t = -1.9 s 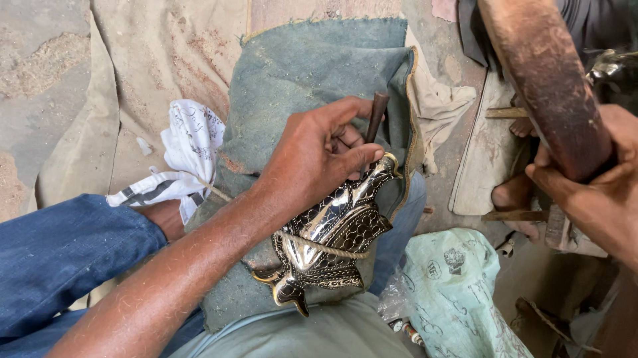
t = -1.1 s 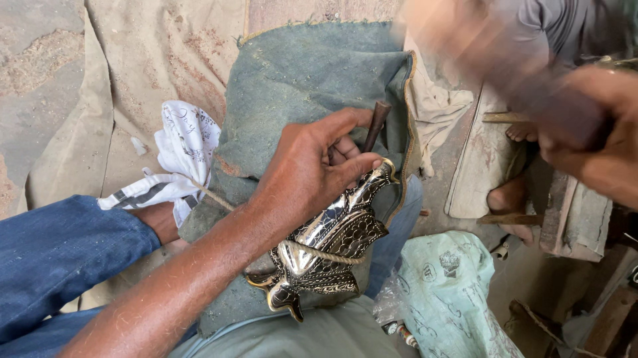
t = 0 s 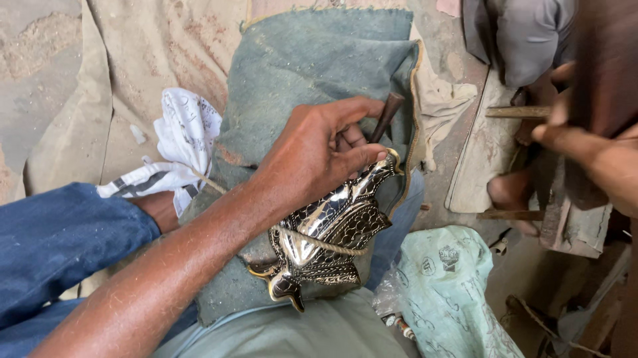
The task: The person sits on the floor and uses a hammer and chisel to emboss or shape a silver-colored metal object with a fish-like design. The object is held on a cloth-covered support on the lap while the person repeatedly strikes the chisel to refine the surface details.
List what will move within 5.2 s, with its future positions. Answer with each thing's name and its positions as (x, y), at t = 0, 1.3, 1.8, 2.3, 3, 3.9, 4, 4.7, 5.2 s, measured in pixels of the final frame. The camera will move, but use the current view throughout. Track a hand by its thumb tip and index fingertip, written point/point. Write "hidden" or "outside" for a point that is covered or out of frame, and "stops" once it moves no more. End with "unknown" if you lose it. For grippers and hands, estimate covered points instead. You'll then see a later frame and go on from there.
wooden mallet stick: (603, 85) (490, 60) (521, 18) (511, 33) (627, 64) (485, 84) (550, 29) (502, 38) (486, 94)
dark metal chisel: (381, 128) (368, 121) (372, 118) (375, 118) stops
left hand: (381, 153)/(384, 110) (380, 143)/(375, 107) (383, 143)/(378, 107) (384, 141)/(380, 103) (384, 142)/(379, 103) (384, 141)/(380, 104) (385, 140)/(382, 101) (382, 143)/(382, 103) (381, 144)/(381, 104)
right hand: (540, 130)/(553, 116) (567, 109)/(546, 68) (588, 89)/(565, 44) (571, 100)/(556, 63) (567, 68)/(578, 43) (548, 136)/(520, 94) (558, 111)/(559, 78) (542, 127)/(539, 92) (546, 144)/(525, 112)

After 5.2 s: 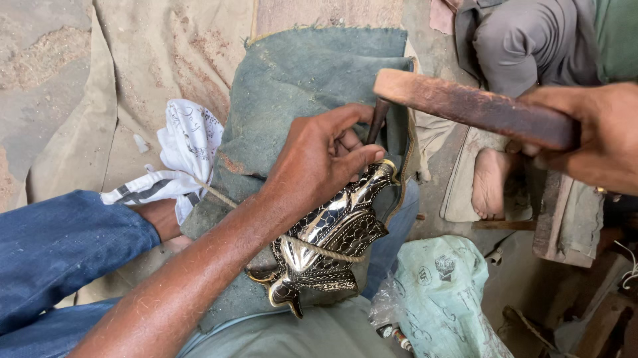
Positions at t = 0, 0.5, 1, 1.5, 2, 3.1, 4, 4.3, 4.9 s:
wooden mallet stick: (478, 107) (584, 70) (493, 65) (511, 64) (442, 166) (541, 190) (452, 201) (526, 177) (457, 186)
dark metal chisel: (375, 129) (376, 131) (374, 132) (373, 133) (286, 86) (393, 162) (387, 167) (400, 166) (387, 167)
left hand: (379, 154)/(379, 115) (379, 152)/(379, 115) (381, 154)/(383, 115) (378, 155)/(382, 121) (304, 107)/(299, 75) (389, 183)/(409, 150) (387, 186)/(406, 158) (390, 183)/(407, 154) (388, 181)/(401, 152)
right hand: (537, 155)/(516, 125) (516, 113)/(511, 116) (527, 142)/(523, 119) (527, 141)/(526, 126) (432, 221)/(436, 202) (457, 244)/(477, 234) (477, 246)/(494, 224) (482, 233)/(504, 216) (488, 232)/(505, 210)

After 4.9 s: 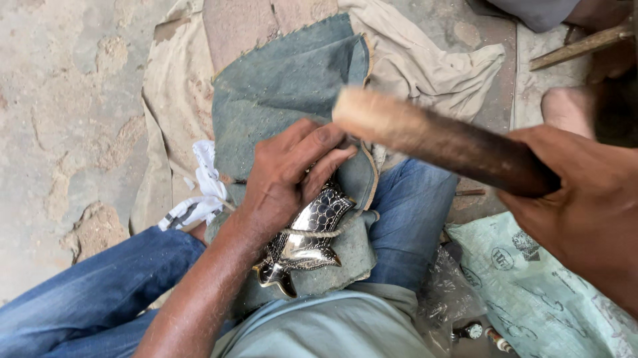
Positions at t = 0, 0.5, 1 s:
wooden mallet stick: (446, 141) (448, 146) (474, 111)
right hand: (500, 182)/(510, 150) (492, 179)/(512, 160) (487, 169)/(510, 158)

